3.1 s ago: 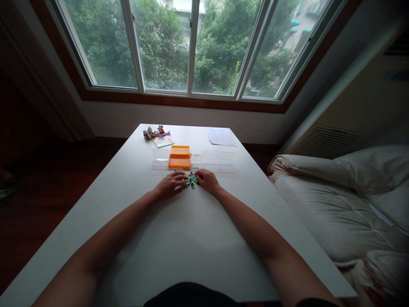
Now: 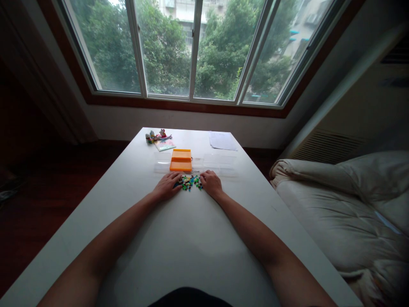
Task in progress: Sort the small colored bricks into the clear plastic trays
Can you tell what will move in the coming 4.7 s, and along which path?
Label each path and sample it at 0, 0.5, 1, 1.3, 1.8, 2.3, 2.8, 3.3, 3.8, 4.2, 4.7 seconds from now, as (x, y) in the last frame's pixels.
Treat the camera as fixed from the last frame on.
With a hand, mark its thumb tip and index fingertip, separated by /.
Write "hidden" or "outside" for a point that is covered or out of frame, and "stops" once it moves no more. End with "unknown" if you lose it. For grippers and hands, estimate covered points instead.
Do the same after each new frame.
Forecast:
right hand: (202, 177)/(201, 177) (203, 176)/(203, 177) (203, 176)/(203, 178) (201, 178)/(200, 178) (196, 181)/(193, 177) (195, 184)/(193, 182) stops

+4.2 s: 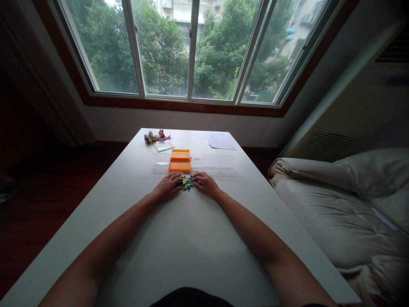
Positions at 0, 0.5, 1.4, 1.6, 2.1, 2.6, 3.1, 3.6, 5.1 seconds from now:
left hand: (182, 188)/(184, 182) (181, 188)/(184, 182) (181, 188)/(185, 181) (180, 188)/(185, 180) (174, 182)/(177, 176) stops

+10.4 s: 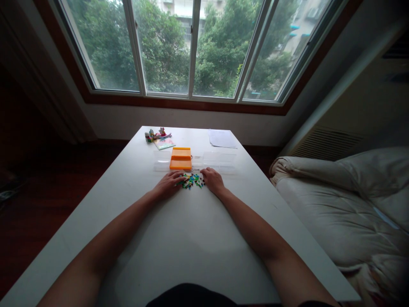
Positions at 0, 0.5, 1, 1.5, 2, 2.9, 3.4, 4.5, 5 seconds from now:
left hand: (181, 185)/(188, 179) (177, 181)/(180, 180) (174, 177)/(178, 176) (177, 179)/(181, 176) (183, 187)/(187, 175) (182, 185)/(184, 172) (178, 188)/(181, 175) (174, 187)/(173, 173) (176, 186)/(173, 172)
right hand: (204, 175)/(200, 174) (204, 183)/(204, 182) (206, 178)/(203, 178) (202, 180)/(201, 176) (189, 190)/(187, 175) (198, 193)/(197, 178) unknown

